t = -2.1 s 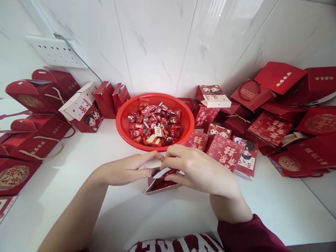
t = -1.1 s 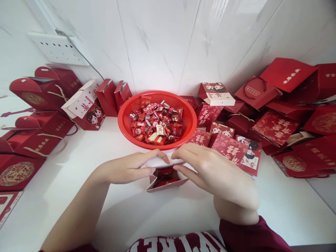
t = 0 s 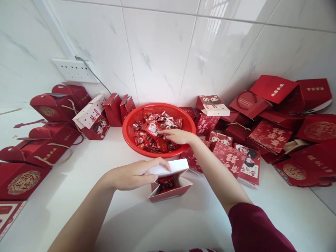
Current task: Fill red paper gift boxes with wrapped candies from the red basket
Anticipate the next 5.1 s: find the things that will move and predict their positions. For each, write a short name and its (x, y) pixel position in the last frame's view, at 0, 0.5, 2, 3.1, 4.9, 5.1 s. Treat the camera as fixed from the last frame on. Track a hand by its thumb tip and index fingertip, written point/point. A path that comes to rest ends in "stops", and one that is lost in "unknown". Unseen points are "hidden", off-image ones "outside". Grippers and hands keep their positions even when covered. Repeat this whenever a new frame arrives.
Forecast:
red tapered paper gift bag: (169, 182) (169, 183) (167, 195) (162, 174) (108, 126) (108, 125)
left hand: (156, 178)/(167, 172) (157, 178)/(167, 174) (159, 186)/(166, 186) (156, 171)/(160, 169) (102, 119)/(99, 119) (102, 118)/(99, 117)
right hand: (166, 139)/(158, 137) (160, 152)/(159, 153) (174, 191)/(168, 185) (175, 170)/(170, 168) (167, 162)/(164, 152) (166, 162)/(163, 152)

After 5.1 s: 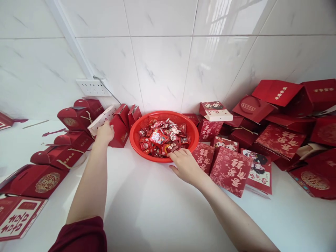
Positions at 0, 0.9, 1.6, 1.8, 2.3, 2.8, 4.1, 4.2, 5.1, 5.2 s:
red floral box with gold characters: (231, 170) (231, 170) (240, 160) (246, 149) (223, 135) (226, 164) stops
red gift box with rope handle and rounded flaps: (318, 176) (318, 176) (318, 176) (318, 176) (318, 176) hidden hidden outside outside outside
left hand: (113, 125)/(111, 125) (191, 209)/(200, 196) (194, 203)/(202, 187) (197, 196)/(203, 182) (203, 188)/(207, 175) (202, 186)/(208, 174) (202, 186)/(208, 174) (202, 186)/(208, 174) (202, 186)/(209, 175) (201, 184)/(208, 178)
right hand: (170, 165)/(167, 156) (240, 137)/(249, 117) (244, 147)/(242, 142) (265, 136)/(262, 137) (253, 131)/(252, 129) unknown

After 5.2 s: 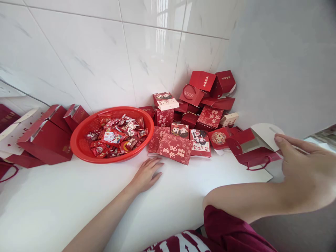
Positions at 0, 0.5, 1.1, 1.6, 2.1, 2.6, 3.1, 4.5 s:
red gift box with rope handle and rounded flaps: (252, 147) (139, 196) (135, 184) (130, 187) (126, 193) (129, 185) (130, 188) (140, 194)
left hand: (161, 173)/(165, 165) (98, 163)/(103, 155) (126, 185)/(137, 173) (106, 192)/(117, 186) (99, 194)/(105, 190) (112, 188)/(118, 173) (127, 200)/(122, 172) (141, 218)/(129, 175)
right hand: (282, 142)/(285, 137) (147, 160)/(137, 161) (139, 167)/(140, 171) (140, 174)/(147, 177) (140, 179)/(149, 182) (130, 198)/(142, 184) (134, 205)/(135, 190) (147, 220)/(138, 171)

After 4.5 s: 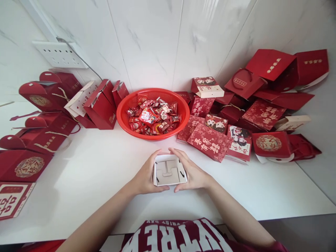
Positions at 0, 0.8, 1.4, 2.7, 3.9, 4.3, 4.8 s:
red gift box with rope handle and rounded flaps: (169, 170) (163, 156) (160, 154) stops
dark red wrapped candy: hidden hidden hidden (173, 129) (157, 160) stops
left hand: (169, 190)/(163, 151) (162, 172)/(158, 145) (158, 167)/(154, 139) (160, 165)/(155, 140) stops
right hand: (175, 194)/(171, 149) (165, 174)/(168, 141) (161, 121)/(158, 122) (174, 125)/(166, 121) (164, 130)/(157, 133) (160, 132)/(159, 119) (161, 123)/(160, 118)

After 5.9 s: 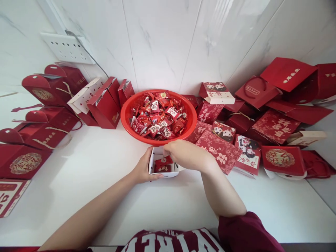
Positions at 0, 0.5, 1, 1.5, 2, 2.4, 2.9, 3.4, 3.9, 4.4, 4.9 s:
red gift box with rope handle and rounded flaps: (164, 163) (161, 162) (164, 162) (164, 162) (164, 163) (164, 162) (164, 162) (164, 162) (164, 164) (166, 169) (166, 169)
small red and white wrapped candy: hidden hidden hidden hidden hidden hidden (173, 124) (166, 152) (167, 165) (171, 170) (171, 170)
left hand: (163, 176)/(159, 148) (162, 175)/(159, 148) (163, 176)/(160, 148) (162, 176)/(159, 148) (162, 177)/(159, 148) (162, 177)/(159, 147) (162, 176)/(160, 148) (163, 176)/(160, 149) (163, 179)/(159, 147) (148, 171)/(156, 145) (151, 179)/(153, 160)
right hand: (174, 154)/(168, 158) (165, 166)/(167, 169) (185, 121)/(185, 128) (178, 119)/(174, 117) (176, 124)/(168, 124) (170, 125)/(167, 116) (175, 122)/(171, 122) (171, 146)/(167, 148) (168, 157)/(166, 160) (169, 158)/(163, 160) (188, 180)/(188, 153)

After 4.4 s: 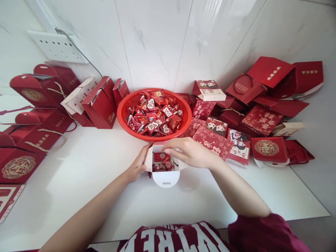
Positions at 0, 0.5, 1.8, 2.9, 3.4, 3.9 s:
red gift box with rope handle and rounded flaps: (164, 165) (164, 165) (161, 172) hidden (38, 113) (42, 106)
left hand: (147, 166)/(153, 142) (150, 175)/(151, 156) (164, 181)/(163, 167) unknown
right hand: (167, 152)/(161, 155) (185, 172)/(184, 148) (173, 175)/(168, 158) (177, 172)/(171, 159) (177, 170)/(171, 159) (202, 156)/(195, 152)

